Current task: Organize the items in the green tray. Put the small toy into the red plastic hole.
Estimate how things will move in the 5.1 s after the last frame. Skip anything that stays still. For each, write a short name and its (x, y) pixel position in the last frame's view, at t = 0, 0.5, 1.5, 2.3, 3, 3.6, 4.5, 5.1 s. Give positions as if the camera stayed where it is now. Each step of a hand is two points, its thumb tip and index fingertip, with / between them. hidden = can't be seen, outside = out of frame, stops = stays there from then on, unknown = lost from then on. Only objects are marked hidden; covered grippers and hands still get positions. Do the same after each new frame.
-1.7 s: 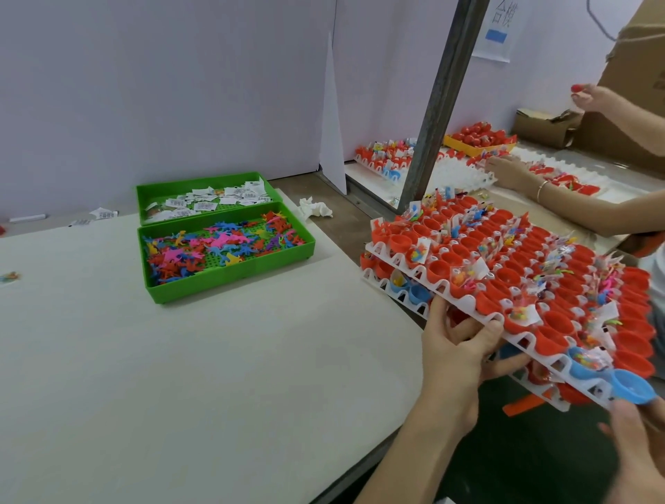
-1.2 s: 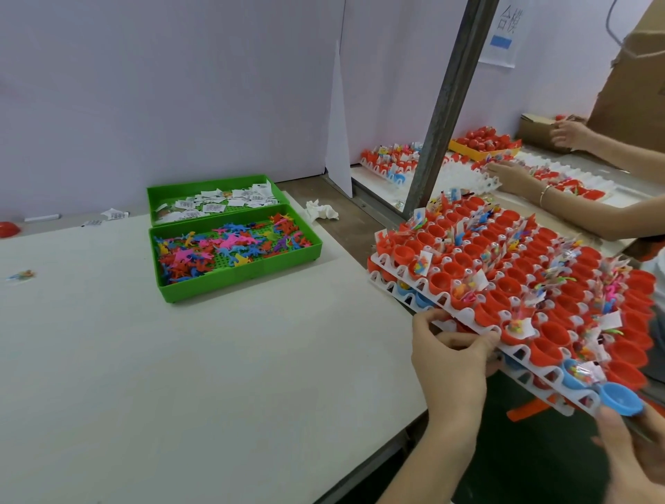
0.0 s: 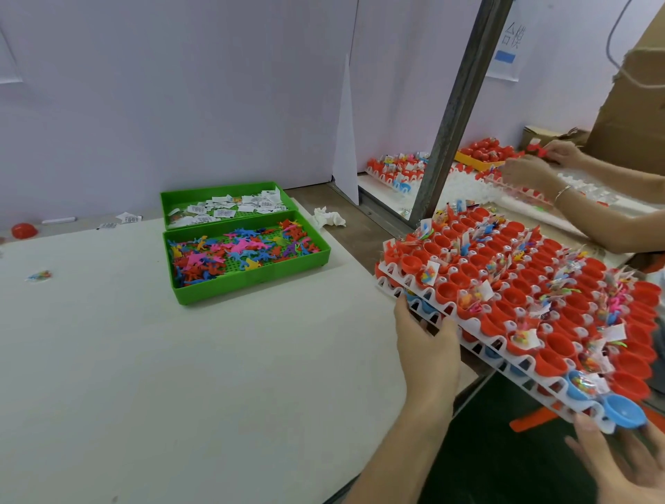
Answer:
tray of red egg shells filled with toys: hidden (522, 286) (503, 282) stops

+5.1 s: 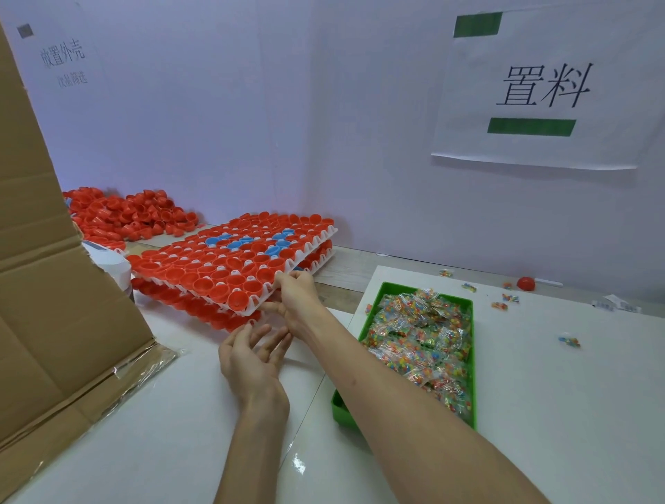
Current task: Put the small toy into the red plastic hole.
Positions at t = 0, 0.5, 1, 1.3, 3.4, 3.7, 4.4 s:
tray of empty red and blue egg shells: (237, 254) (235, 247) (232, 240) (240, 232) hidden outside outside
right hand: (276, 278)/(276, 276) (273, 272)/(277, 267) (273, 266)/(279, 259) (286, 257)/(290, 252) unknown

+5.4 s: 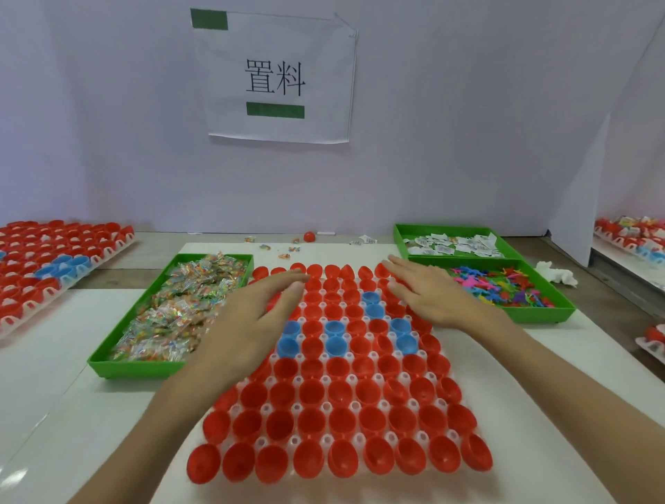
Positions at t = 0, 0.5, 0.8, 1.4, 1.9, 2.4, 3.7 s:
small clear candy packet: hidden hidden hidden hidden hidden (216, 311) (259, 278)
left hand: (298, 280)/(311, 268) (188, 240)/(210, 240) unknown
right hand: (387, 280)/(383, 257) (378, 280)/(372, 262) (468, 258)/(456, 246) (439, 295)/(431, 284) (440, 293)/(432, 279) (437, 289)/(430, 278) (397, 271)/(399, 266)

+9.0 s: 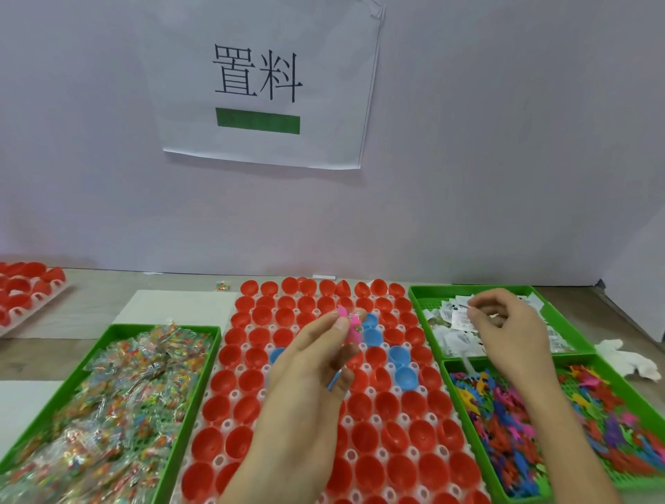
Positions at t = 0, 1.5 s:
small pink toy: (350, 324) (351, 297)
small white paper slip: (463, 318) (365, 305)
left hand: (349, 324)/(356, 312) (361, 313)/(356, 296)
right hand: (470, 308)/(467, 304) (364, 292)/(359, 279)

